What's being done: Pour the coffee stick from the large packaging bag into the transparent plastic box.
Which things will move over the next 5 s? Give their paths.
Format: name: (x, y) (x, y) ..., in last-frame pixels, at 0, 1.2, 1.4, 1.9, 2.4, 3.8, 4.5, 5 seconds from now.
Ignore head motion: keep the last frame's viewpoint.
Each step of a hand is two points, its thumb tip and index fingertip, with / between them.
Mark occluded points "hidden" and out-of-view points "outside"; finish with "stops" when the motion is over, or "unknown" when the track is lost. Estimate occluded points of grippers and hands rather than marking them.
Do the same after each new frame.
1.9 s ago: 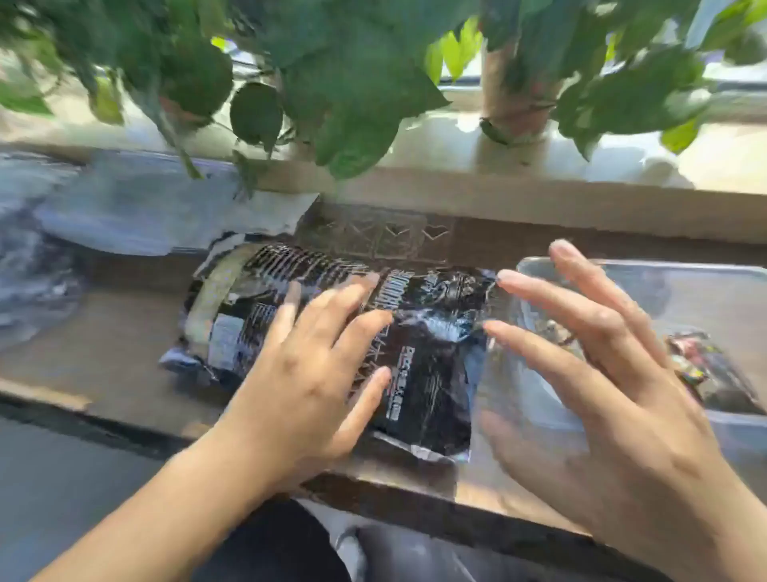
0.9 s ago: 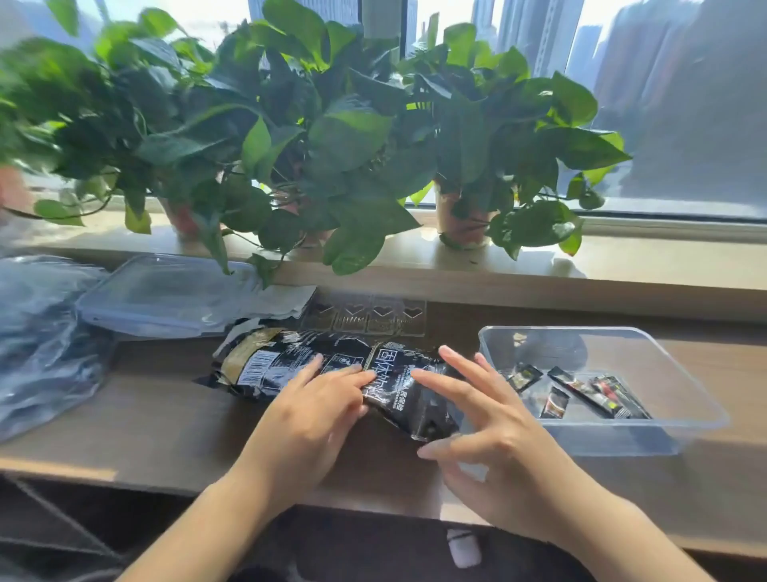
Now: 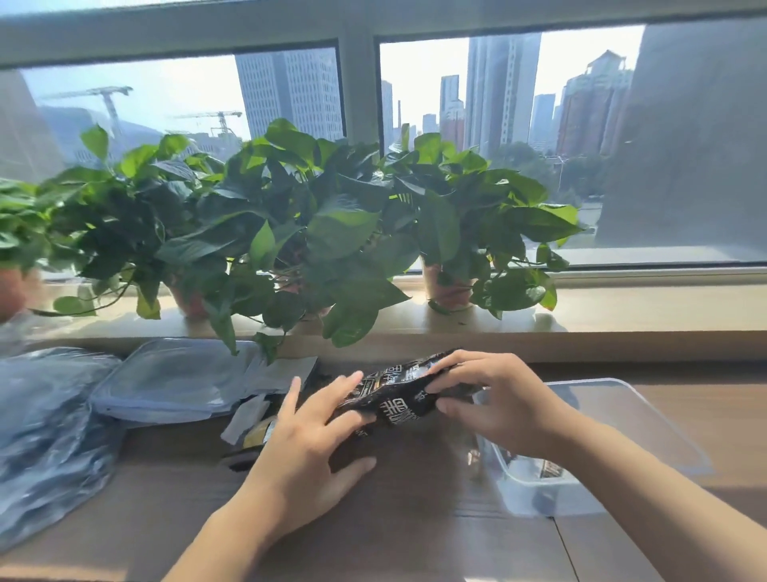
large black coffee bag: (360, 406) (419, 357) (456, 358) (487, 363) (461, 360) (420, 370) (419, 363) (418, 352)
transparent plastic box: (587, 446) (587, 446) (587, 446) (587, 446) (551, 456) (529, 459) stops
left hand: (371, 458)/(368, 425) (469, 390)/(442, 317) (509, 392)/(487, 323) (533, 391)/(513, 332) (497, 390)/(475, 333) (376, 350)/(376, 312) (365, 359)/(376, 309) (353, 355)/(361, 300)
right hand: (440, 400)/(428, 390) (524, 346)/(521, 315) (558, 360)/(561, 328) (606, 404)/(600, 357) (567, 408)/(555, 361) (493, 364)/(490, 359) (497, 366)/(488, 351) (500, 340)/(495, 327)

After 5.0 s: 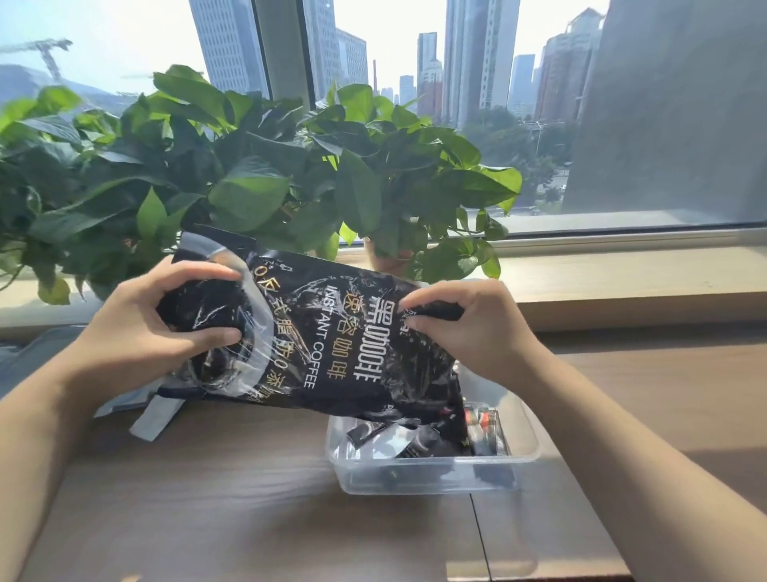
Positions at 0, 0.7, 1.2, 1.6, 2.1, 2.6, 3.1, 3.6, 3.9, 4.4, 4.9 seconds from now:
large black coffee bag: (314, 336) (315, 355) (302, 350) (289, 345) (283, 360) (283, 378) (307, 389) (277, 386) (276, 377) (260, 376) (238, 373)
left hand: (237, 343)/(240, 279) (241, 362)/(243, 297) (224, 354)/(227, 289) (214, 349)/(212, 284) (206, 355)/(201, 306) (363, 345)/(376, 334) (345, 338)/(357, 341) (316, 322)/(336, 332) (306, 315)/(326, 324) (296, 317)/(309, 321) (270, 311)/(289, 317)
right hand: (412, 319)/(405, 304) (435, 371)/(426, 360) (421, 350)/(414, 344) (415, 338)/(404, 334) (409, 340)/(394, 334) (403, 348)/(387, 346) (418, 409)/(413, 375) (440, 405)/(433, 379) (414, 401)/(400, 343) (446, 402)/(434, 382) (415, 391)/(417, 385)

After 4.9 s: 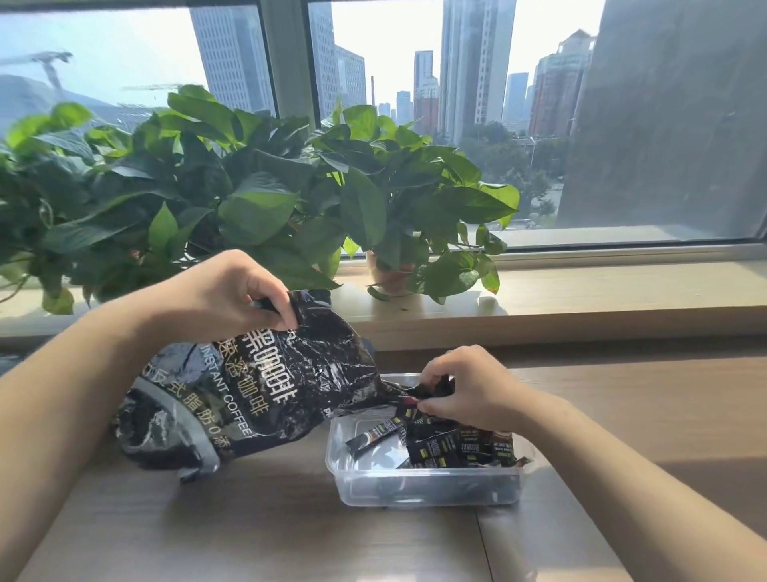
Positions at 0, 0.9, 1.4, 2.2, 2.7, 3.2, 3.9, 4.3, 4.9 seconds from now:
large black coffee bag: (249, 384) (245, 383) (235, 378) (248, 386) (271, 392) (276, 386) (269, 386) (255, 367) (271, 317)
left hand: (279, 323)/(299, 329) (279, 327)/(290, 330) (265, 328)/(274, 323) (278, 332)/(291, 331) (304, 335)/(318, 337) (304, 339)/(313, 334) (177, 424)/(146, 386) (149, 372)/(95, 301) (178, 279)/(203, 251)
right hand: (419, 402)/(421, 397) (418, 396)/(415, 401) (460, 367)/(462, 357) (448, 375)/(460, 347) (406, 406)/(405, 373) (347, 322)/(341, 319) (350, 336)/(326, 336) (366, 326)/(347, 320) (398, 330)/(380, 325)

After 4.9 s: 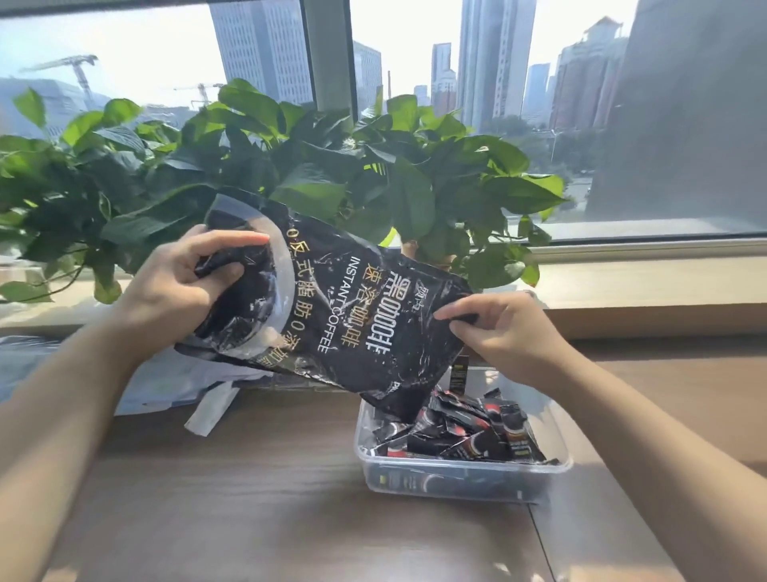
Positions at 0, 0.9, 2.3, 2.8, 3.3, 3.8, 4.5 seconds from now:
large black coffee bag: (330, 306) (316, 329) (327, 354) (322, 370) (307, 372) (263, 364) (260, 376)
left hand: (241, 267)/(266, 240) (232, 292)/(257, 262) (328, 338)/(335, 315) (365, 328)/(377, 328) (353, 328)/(360, 326) (302, 304)/(283, 299) (315, 308)/(285, 312)
right hand: (453, 320)/(437, 315) (443, 326)/(423, 324) (425, 326)/(405, 328) (466, 394)/(478, 370) (479, 408)/(484, 410) (488, 397)/(487, 403) (417, 408)/(405, 402)

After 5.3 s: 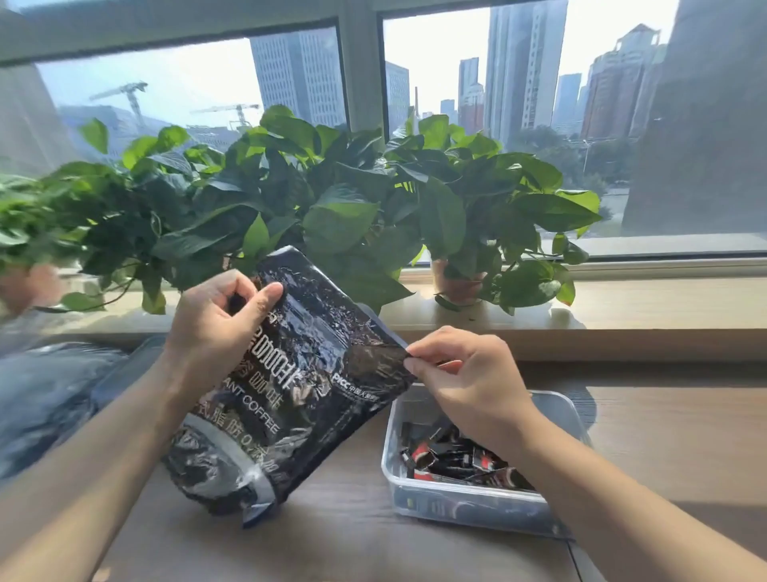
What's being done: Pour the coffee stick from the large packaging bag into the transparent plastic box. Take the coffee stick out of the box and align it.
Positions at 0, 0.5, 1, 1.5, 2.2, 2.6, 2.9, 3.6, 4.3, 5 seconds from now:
large black coffee bag: (278, 384) (264, 425) (248, 460) (262, 448) stops
bunch of black and red coffee sticks: hidden hidden hidden hidden (554, 407) (543, 400) (539, 404) (538, 403) (546, 380) (541, 378)
left hand: (279, 289)/(255, 315) (325, 329)/(295, 329) (356, 398)/(334, 385) (418, 402)/(426, 380) (543, 429)/(508, 350) (515, 387)/(519, 383) (487, 361)/(489, 362) (489, 375)/(484, 369) (495, 375)/(491, 375) (506, 379)/(500, 374)
right hand: (409, 366)/(404, 362) (369, 427)/(362, 417) (464, 430)/(465, 404) (510, 452)/(510, 404) (530, 418)/(516, 372) (538, 405)/(547, 385) (536, 422)/(534, 396) (536, 436)/(523, 393) (559, 392)/(557, 374) (573, 390)/(571, 379)

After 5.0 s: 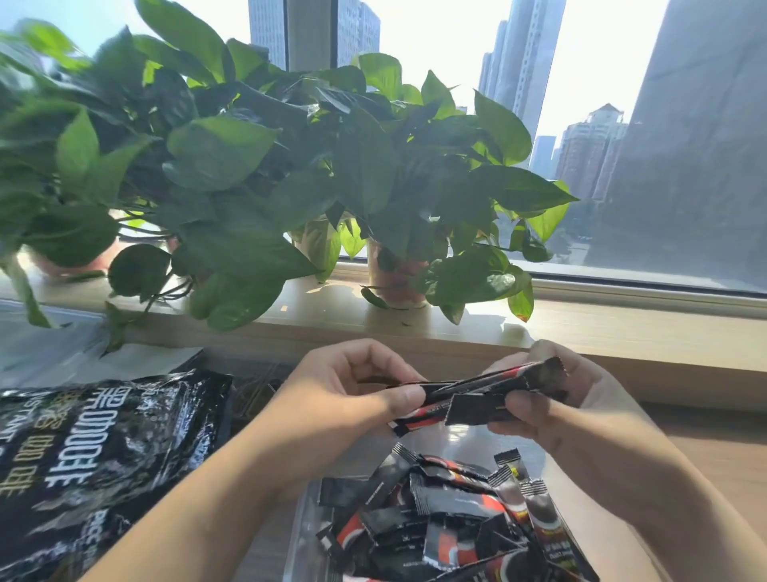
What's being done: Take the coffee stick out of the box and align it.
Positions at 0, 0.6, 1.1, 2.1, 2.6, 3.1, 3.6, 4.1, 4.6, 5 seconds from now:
bunch of black and red coffee sticks: (473, 396) (467, 405) (465, 405) (466, 393) (471, 387) (455, 411) (458, 455) (464, 446) (441, 386) (440, 391)
left hand: (421, 396)/(414, 386) (418, 369)/(423, 373) (396, 394)/(398, 371) (376, 341)/(424, 355) (416, 345)/(447, 354) (439, 385)/(464, 396) (443, 416)/(472, 430) (450, 437)/(464, 425) (421, 377)/(434, 361) (435, 403)/(442, 378)
right hand: (521, 419)/(521, 404) (485, 414)/(501, 403) (481, 414)/(504, 415) (497, 399)/(497, 393) (502, 394)/(506, 388) (474, 418)/(475, 379) (456, 473)/(452, 448) (474, 482)/(454, 407) (485, 472)/(460, 357) (478, 416)/(477, 362)

